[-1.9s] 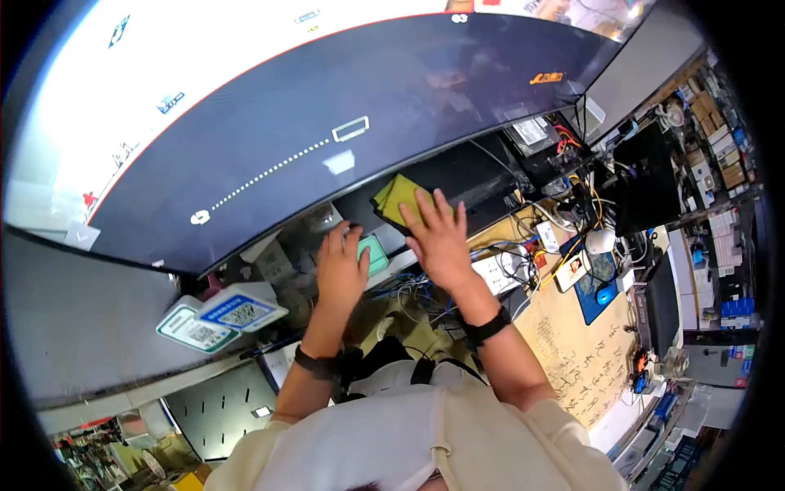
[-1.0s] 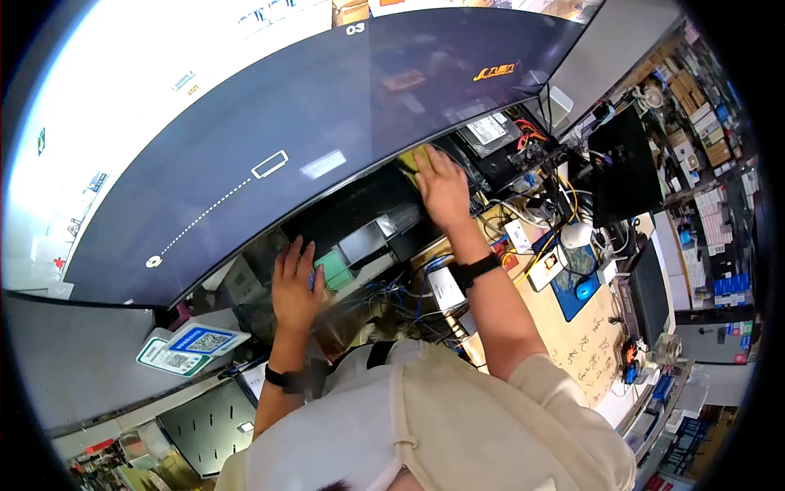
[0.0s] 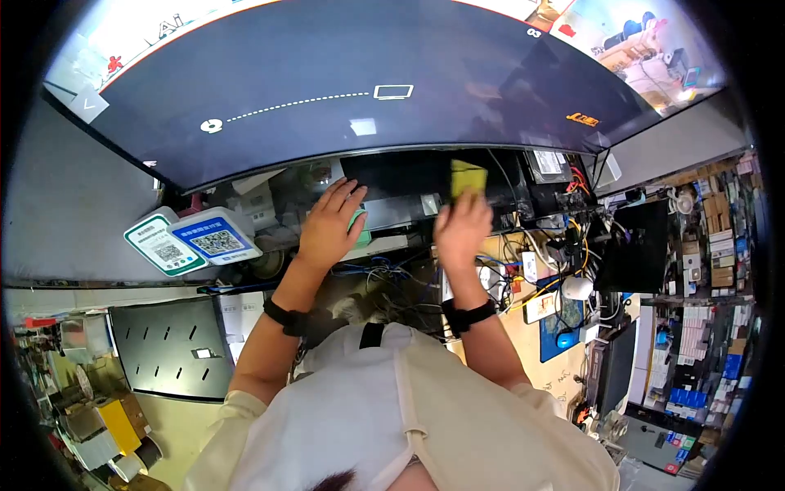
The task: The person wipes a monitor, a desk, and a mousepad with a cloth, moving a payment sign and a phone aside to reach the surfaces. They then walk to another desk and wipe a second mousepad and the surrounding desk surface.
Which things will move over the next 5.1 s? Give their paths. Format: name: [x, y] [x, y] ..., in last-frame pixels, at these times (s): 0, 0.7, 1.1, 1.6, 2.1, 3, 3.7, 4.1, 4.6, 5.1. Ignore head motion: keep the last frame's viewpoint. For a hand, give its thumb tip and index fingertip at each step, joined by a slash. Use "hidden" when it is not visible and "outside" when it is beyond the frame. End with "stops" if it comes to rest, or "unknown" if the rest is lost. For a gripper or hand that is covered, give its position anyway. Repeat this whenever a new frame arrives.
yellow-green cloth with black trim: [466, 182] [475, 185] [304, 184] [245, 224] [258, 238] [300, 180] [464, 194] [485, 173] [423, 170] [483, 170]
blue and white QR payment sign: [215, 241] [226, 235] [225, 253] [215, 286] [213, 282] [226, 230] [211, 227] stops
left hand: [362, 213]/[363, 189] [227, 225]/[206, 202] [225, 249]/[215, 247] [207, 295]/[193, 295] [198, 286]/[186, 287] [211, 200]/[203, 190] [306, 219]/[312, 198] [347, 225]/[346, 195] [363, 214]/[363, 184] [397, 219]/[404, 194]
right hand: [444, 208]/[470, 185] [462, 212]/[476, 190] [315, 211]/[306, 183] [275, 237]/[252, 220] [296, 250]/[269, 235] [307, 206]/[304, 182] [474, 224]/[473, 202] [479, 194]/[489, 174] [432, 202]/[430, 180] [475, 195]/[484, 174]

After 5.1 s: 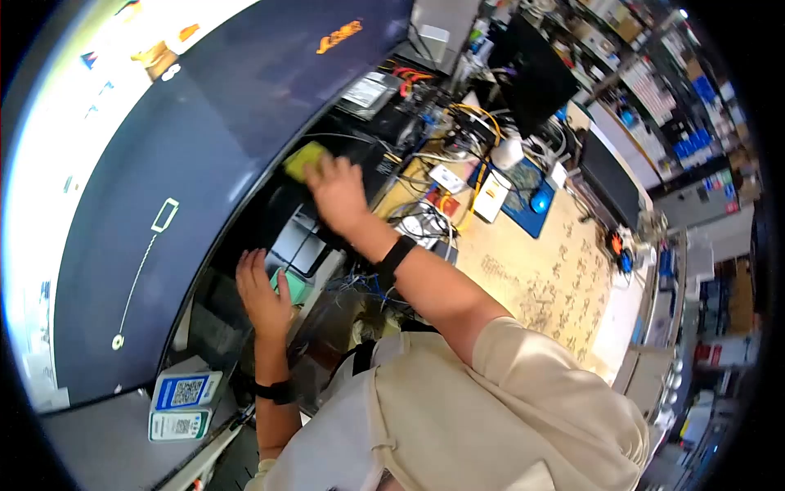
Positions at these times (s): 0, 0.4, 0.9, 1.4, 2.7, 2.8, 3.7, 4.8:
yellow-green cloth with black trim: [307, 163] [325, 280] [536, 281] [508, 278] [575, 247] [571, 239] [509, 320] [401, 193]
left hand: [278, 270]/[262, 251] [308, 254]/[300, 232] [447, 283]/[455, 275] [533, 254]/[542, 242] [540, 249]/[545, 230] [541, 250]/[546, 231] [510, 323]/[510, 307] [361, 220]/[359, 204]
right hand: [321, 187]/[311, 165] [348, 299]/[332, 279] [536, 295]/[540, 281] [502, 289]/[499, 276] [566, 257]/[578, 246] [561, 250]/[573, 238] [509, 331]/[499, 323] [409, 206]/[403, 182]

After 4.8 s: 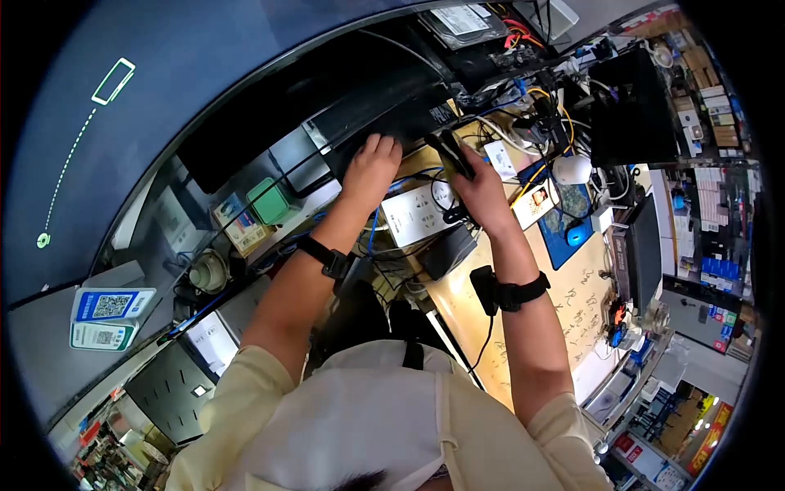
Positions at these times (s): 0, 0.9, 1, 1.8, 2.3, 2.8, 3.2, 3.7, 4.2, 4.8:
yellow-green cloth with black trim: [451, 153] [368, 145] [372, 142] [363, 149] [349, 161] [432, 106] [337, 167] [329, 186] [358, 107] [203, 184]
left hand: [386, 162]/[393, 142] [238, 184]/[238, 169] [224, 184]/[225, 169] [183, 204]/[177, 193] [255, 219]/[262, 206] [348, 195]/[319, 163] [324, 191]/[303, 163] [317, 205]/[304, 177] [181, 227]/[168, 205] [166, 260]/[158, 248]
right hand: [454, 174]/[459, 142] [367, 166]/[354, 145] [386, 159]/[373, 141] [385, 166]/[367, 142] [377, 182]/[348, 160] [435, 122]/[425, 97] [365, 190]/[336, 168] [353, 202]/[328, 182] [372, 145]/[357, 103] [243, 206]/[204, 181]

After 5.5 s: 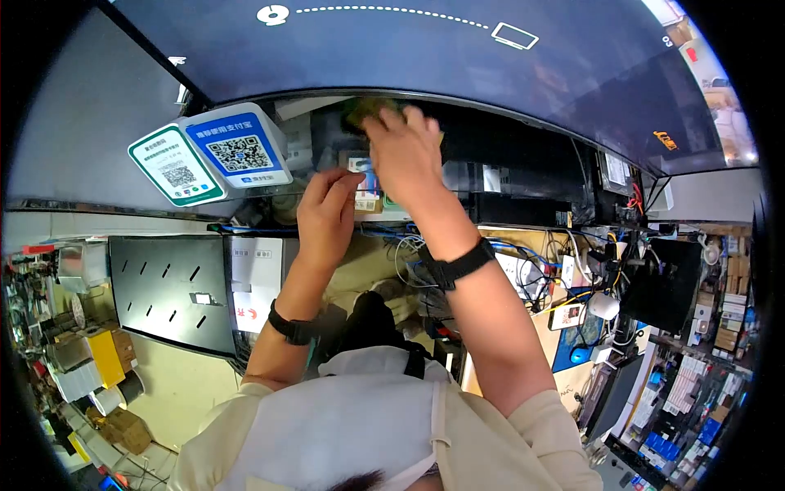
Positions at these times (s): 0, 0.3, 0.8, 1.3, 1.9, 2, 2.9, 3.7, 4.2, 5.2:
yellow-green cloth with black trim: [370, 117] [366, 116] [354, 116] [323, 163] [338, 165] [341, 160] [364, 150] [292, 164] [269, 195] [245, 187]
blue and white QR payment sign: [239, 150] [239, 150] [239, 150] [239, 150] [239, 150] [239, 150] [257, 163] [233, 297] [227, 302] [235, 310]
left hand: [348, 190]/[358, 175] [337, 201]/[345, 186] [341, 204]/[348, 188] [352, 232]/[362, 226] [212, 171]/[217, 139] [191, 150]/[195, 120] [258, 146]/[233, 116] [216, 314]/[180, 292] [209, 320]/[175, 305] [216, 324]/[185, 315]
right hand: [381, 143]/[373, 119] [384, 135]/[378, 117] [372, 139]/[362, 117] [351, 190]/[327, 168] [366, 191]/[339, 163] [366, 187]/[342, 157] [378, 187]/[366, 148] [319, 189]/[287, 164] [307, 213]/[270, 196] [274, 201]/[245, 186]

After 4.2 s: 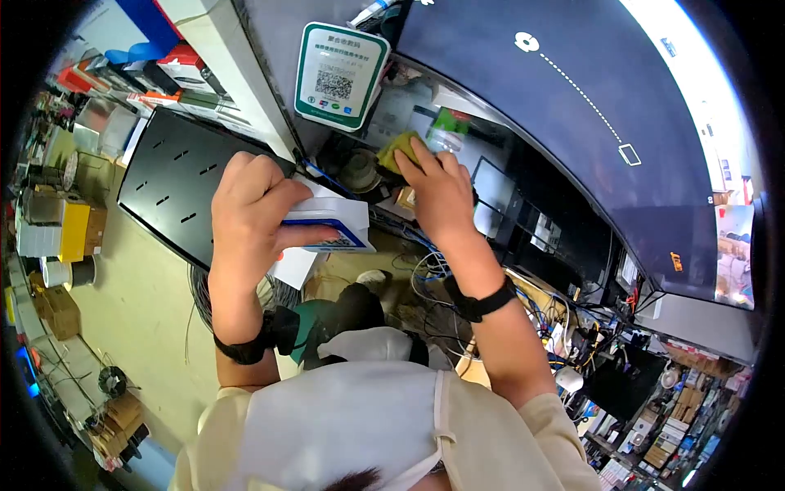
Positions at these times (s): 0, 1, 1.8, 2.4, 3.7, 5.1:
yellow-green cloth with black trim: [400, 155] [381, 135] [493, 148] [475, 175] [517, 307] [472, 442]
blue and white QR payment sign: [326, 226] [321, 239] [398, 164] [427, 112] [419, 103] [419, 103]
left hand: [320, 231]/[301, 196] [316, 240]/[295, 212] [401, 161]/[386, 127] [452, 102]/[456, 72] [494, 140]/[503, 137] [545, 372]/[548, 377]
right hand: [423, 188]/[401, 156] [401, 162]/[381, 134] [496, 175]/[499, 147] [482, 208]/[478, 173] [514, 329]/[521, 302] [466, 436]/[476, 443]

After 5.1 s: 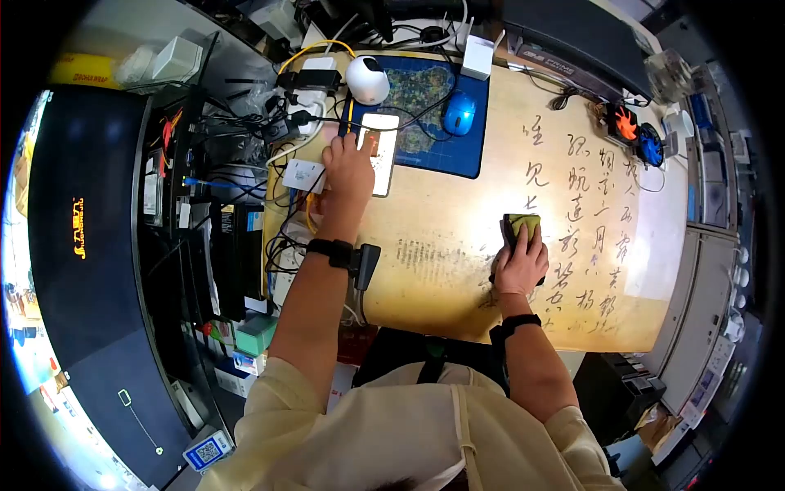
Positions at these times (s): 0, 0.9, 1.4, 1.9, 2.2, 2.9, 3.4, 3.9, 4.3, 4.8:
yellow-green cloth with black trim: [521, 232] [519, 230] [524, 175] [523, 163] [523, 255] [524, 269] [497, 346] [648, 410] [651, 398] [674, 392]
left hand: [359, 157]/[369, 138] [429, 235]/[419, 200] [426, 235]/[424, 205] [425, 235]/[424, 206] [423, 236]/[420, 207] [435, 247]/[422, 216] [556, 279]/[560, 245] [653, 404]/[648, 395] [654, 396]/[659, 387] [677, 394]/[676, 387]
right hand: [507, 248]/[524, 225] [507, 247]/[524, 224] [509, 191]/[525, 164] [513, 184]/[523, 156] [511, 279]/[524, 251] [507, 284]/[527, 262] [509, 356]/[496, 339] [655, 420]/[662, 397] [651, 405]/[650, 396] [672, 398]/[670, 397]

